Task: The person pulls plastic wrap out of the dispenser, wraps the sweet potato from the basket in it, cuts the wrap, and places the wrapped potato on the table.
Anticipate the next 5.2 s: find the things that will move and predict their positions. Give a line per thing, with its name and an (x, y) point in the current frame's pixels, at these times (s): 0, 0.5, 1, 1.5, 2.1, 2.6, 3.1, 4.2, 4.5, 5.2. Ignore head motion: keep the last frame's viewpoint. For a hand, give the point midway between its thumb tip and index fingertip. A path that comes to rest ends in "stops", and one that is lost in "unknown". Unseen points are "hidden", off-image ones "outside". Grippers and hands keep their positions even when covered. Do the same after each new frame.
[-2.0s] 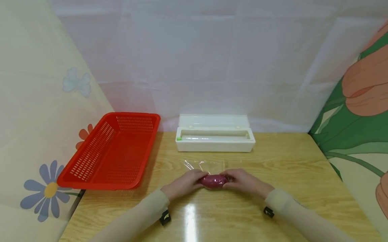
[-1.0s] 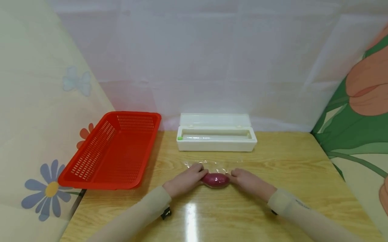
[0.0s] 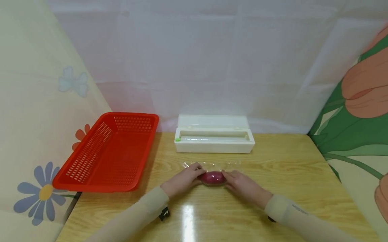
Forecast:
purple sweet potato: (212, 177) (213, 174) (212, 170) (212, 167) (211, 164) (211, 173) (210, 174) (210, 172) (211, 180) (210, 177)
clear plastic wrap sheet: (212, 172) (213, 171) (212, 170) (212, 167) (211, 164) (211, 173) (210, 174) (210, 172) (211, 180) (210, 177)
left hand: (199, 178) (199, 176) (198, 171) (197, 169) (196, 165) (196, 177) (196, 179) (195, 175) (196, 179) (191, 177)
right hand: (217, 179) (216, 174) (215, 172) (216, 167) (214, 166) (214, 174) (212, 173) (212, 177) (212, 183) (211, 177)

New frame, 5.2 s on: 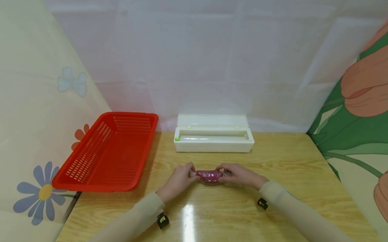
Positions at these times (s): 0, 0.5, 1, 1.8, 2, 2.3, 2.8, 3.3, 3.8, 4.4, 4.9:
left hand: (191, 176) (198, 171) (182, 164) (201, 173) (204, 171) (201, 170) (208, 177) (201, 169) stops
right hand: (210, 176) (211, 175) (212, 175) (210, 174) (211, 173) (211, 173) (211, 174) (211, 174) (216, 177) (212, 174) (208, 166)

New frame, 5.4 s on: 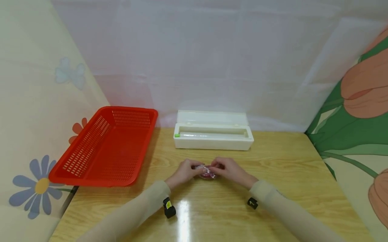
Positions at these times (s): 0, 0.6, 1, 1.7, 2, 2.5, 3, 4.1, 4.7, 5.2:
purple sweet potato: (207, 172) (207, 171) (206, 172) (206, 173) (209, 176) (208, 177) (210, 173) (207, 177) (223, 172) (277, 149)
clear plastic wrap sheet: (207, 172) (207, 171) (206, 172) (206, 173) (209, 177) (208, 178) (210, 173) (207, 177) (223, 172) (277, 149)
left hand: (200, 168) (200, 167) (199, 165) (199, 166) (198, 171) (198, 176) (199, 171) (197, 179) (193, 168) (186, 168)
right hand: (204, 170) (204, 170) (203, 170) (204, 169) (208, 169) (207, 177) (208, 175) (206, 180) (222, 174) (273, 151)

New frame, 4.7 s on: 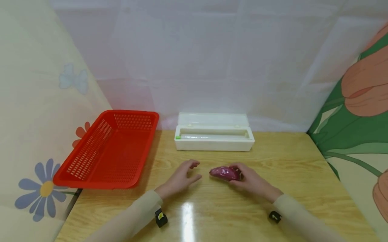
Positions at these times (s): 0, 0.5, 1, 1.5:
purple sweet potato: (224, 173) (279, 149) (285, 146) (285, 146)
clear plastic wrap sheet: (224, 173) (279, 149) (285, 146) (285, 146)
left hand: (195, 169) (187, 169) (183, 171) (181, 170)
right hand: (224, 174) (275, 152) (282, 148) (282, 148)

